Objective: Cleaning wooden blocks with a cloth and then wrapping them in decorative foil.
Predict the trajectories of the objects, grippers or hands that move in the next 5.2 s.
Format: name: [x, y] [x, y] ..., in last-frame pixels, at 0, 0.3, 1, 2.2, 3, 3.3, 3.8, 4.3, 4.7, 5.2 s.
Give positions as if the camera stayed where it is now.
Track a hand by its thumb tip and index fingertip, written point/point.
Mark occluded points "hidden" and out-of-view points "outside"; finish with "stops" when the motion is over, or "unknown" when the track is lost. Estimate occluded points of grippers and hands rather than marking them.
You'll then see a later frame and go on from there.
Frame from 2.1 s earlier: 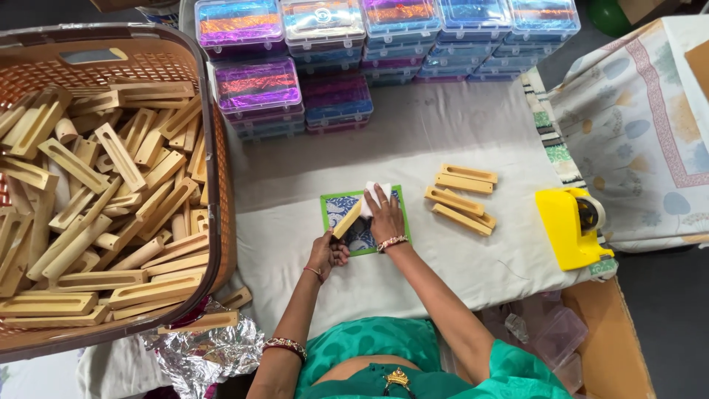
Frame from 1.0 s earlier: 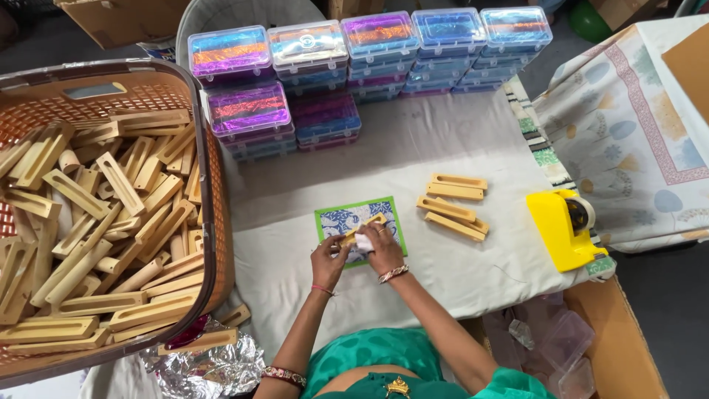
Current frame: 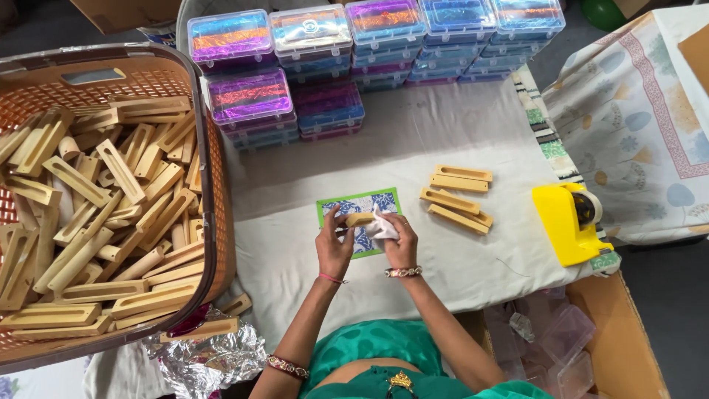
slotted wooden block: [360, 219] [352, 223] [360, 231] [348, 235] [345, 230] [355, 229] [352, 227] [359, 220] [360, 223] [369, 211]
white cloth: [383, 226] [366, 221] [382, 227] [369, 221] [355, 229] [376, 228] [358, 241] [347, 235] [409, 262] [402, 268]
left hand: [353, 228]/[340, 205] [353, 234]/[343, 201] [354, 235]/[343, 224] [342, 246]/[327, 208] [345, 240]/[335, 209] [350, 239]/[338, 211] [345, 244]/[338, 207] [358, 243]/[338, 207] [354, 236]/[348, 221] [330, 232]/[320, 218]
right hand: [387, 231]/[382, 215] [373, 234]/[358, 216] [387, 234]/[382, 213] [374, 241]/[360, 217] [363, 243]/[350, 226] [373, 236]/[370, 222] [363, 248]/[351, 231] [354, 246]/[339, 229] [418, 273]/[410, 254] [411, 278]/[403, 260]

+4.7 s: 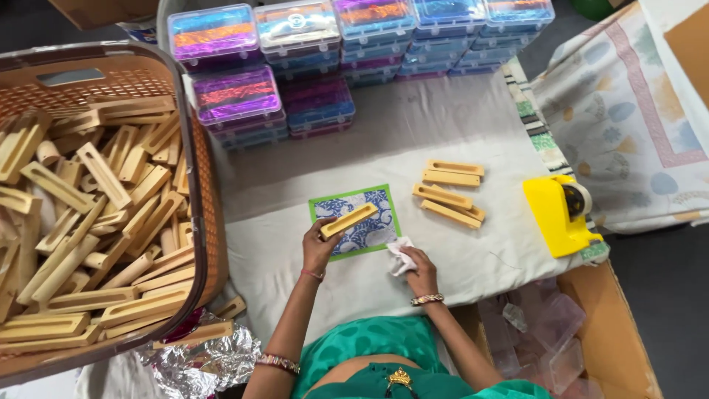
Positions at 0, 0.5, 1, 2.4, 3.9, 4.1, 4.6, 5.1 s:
white cloth: [400, 256] [394, 263] [367, 259] [501, 221] stops
slotted wooden block: [443, 197] [443, 197] [443, 197] [430, 190] [336, 216] [319, 219] stops
left hand: [343, 234]/[336, 220] [318, 231]/[308, 218] [321, 300]/[312, 290] [298, 291]/[304, 286] [290, 294]/[297, 290] [289, 293]/[296, 289] [291, 294]/[298, 288] [286, 317]/[285, 309]
right hand: [409, 268]/[400, 249] [402, 273]/[394, 255] [370, 263]/[368, 247] [439, 198]/[440, 182] [354, 217]/[342, 199] [338, 220]/[326, 201] [352, 221]/[356, 187] [375, 219]/[389, 195]

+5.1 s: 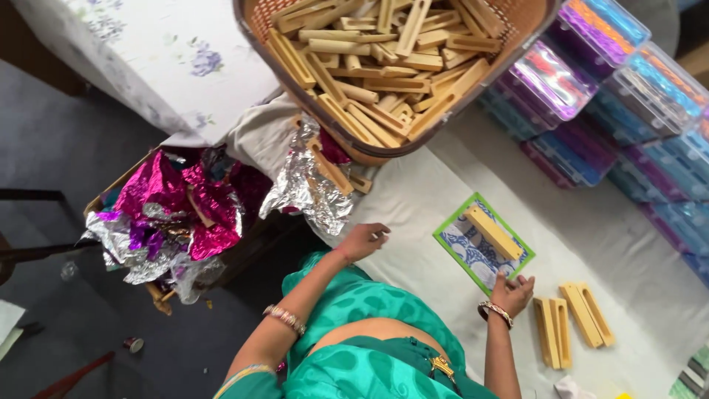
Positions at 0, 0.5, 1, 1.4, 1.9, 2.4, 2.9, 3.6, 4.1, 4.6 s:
pink and silver foil sheet: [310, 184] [325, 185] [284, 174] [206, 186] [233, 186] [298, 183] [381, 224] [426, 239] [432, 227] [427, 238]
pair of slotted wooden blocks: [335, 174] [335, 174] [349, 167] [351, 170] [336, 183] [384, 94] stops
left hand: [386, 239]/[389, 234] [298, 181]/[281, 172] [240, 180]/[238, 180] [180, 190]/[182, 189] [211, 193]/[216, 193] [263, 211]/[278, 202] [354, 213]/[367, 211] [398, 218]/[399, 204] [432, 180]/[435, 180] [427, 201]/[423, 202]
right hand: [500, 272]/[533, 274] [374, 212]/[379, 198] [364, 188]/[371, 173] [363, 189]/[372, 167] [349, 206]/[356, 182] [380, 192]/[380, 176] [410, 218]/[403, 213] [459, 240]/[469, 228] [467, 246]/[483, 226] [463, 238]/[458, 239]

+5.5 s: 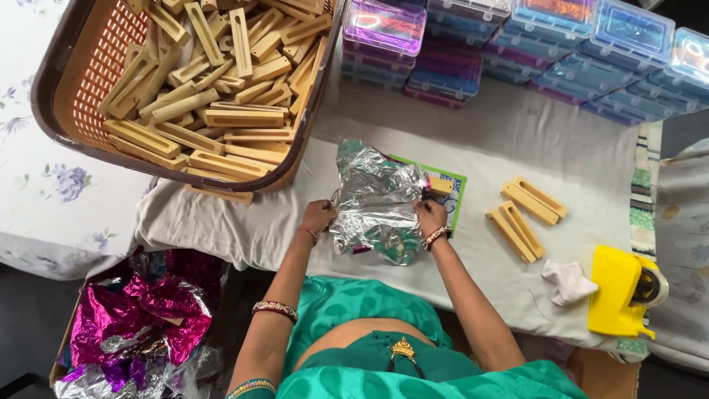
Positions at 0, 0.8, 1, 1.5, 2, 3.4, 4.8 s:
pink and silver foil sheet: [379, 204] [365, 215] [367, 225] [363, 208] [365, 200] [356, 213] [351, 225]
left hand: [339, 211]/[338, 212] [322, 223]/[320, 219] [321, 222]/[319, 218] [321, 229]/[315, 221] [335, 221]/[333, 202] [335, 196]/[338, 190] [327, 194]/[328, 191]
right hand: [416, 199]/[416, 210] [418, 201]/[421, 206] [394, 235]/[396, 235] [368, 204]/[379, 183] [384, 173]/[382, 159] [391, 205]/[398, 181] [395, 216]/[400, 213]

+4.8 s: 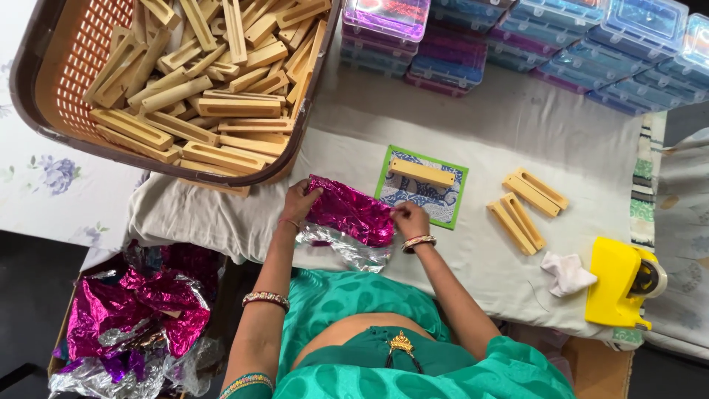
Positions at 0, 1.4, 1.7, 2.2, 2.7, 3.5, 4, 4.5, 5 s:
slotted wooden block: [421, 177] [415, 173] [453, 153] stops
slotted wooden block: [422, 171] [419, 168] [456, 147] [461, 150] stops
pink and silver foil sheet: [347, 222] [383, 213] [383, 213] [383, 212] [391, 207] [401, 205] stops
left hand: [322, 190]/[323, 186] [343, 210]/[338, 203] [342, 210]/[339, 202] [340, 210]/[338, 203] [350, 198]/[348, 190] [369, 173]/[361, 176] [387, 183]/[387, 160] [391, 199]/[385, 164] [391, 201]/[384, 166]
right hand: [391, 212]/[396, 209] [439, 183]/[435, 159] [468, 168]/[474, 148] [434, 181]/[435, 181] [430, 183]/[436, 178] [385, 203]/[397, 176] [384, 206]/[398, 178] [443, 214]/[459, 202] [411, 246]/[411, 238]

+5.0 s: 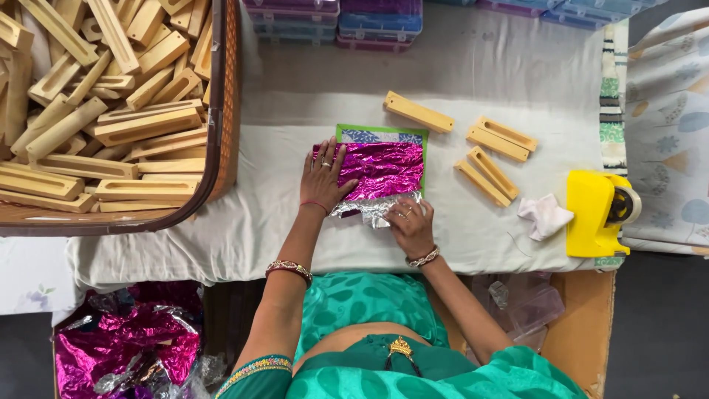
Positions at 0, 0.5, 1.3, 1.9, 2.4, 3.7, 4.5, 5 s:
left hand: [358, 179]/[343, 143] [359, 184]/[343, 144] [361, 183]/[344, 143] [356, 217]/[347, 201] [361, 203]/[367, 182] [371, 203]/[370, 181] [353, 204]/[369, 180] [359, 195]/[362, 167]
right hand: [388, 222]/[386, 214] [389, 204]/[396, 207] [382, 190]/[389, 188] [378, 192]/[388, 188] [376, 192]/[385, 185] [375, 215]/[378, 191] [386, 211]/[391, 198] [402, 175]/[403, 169]

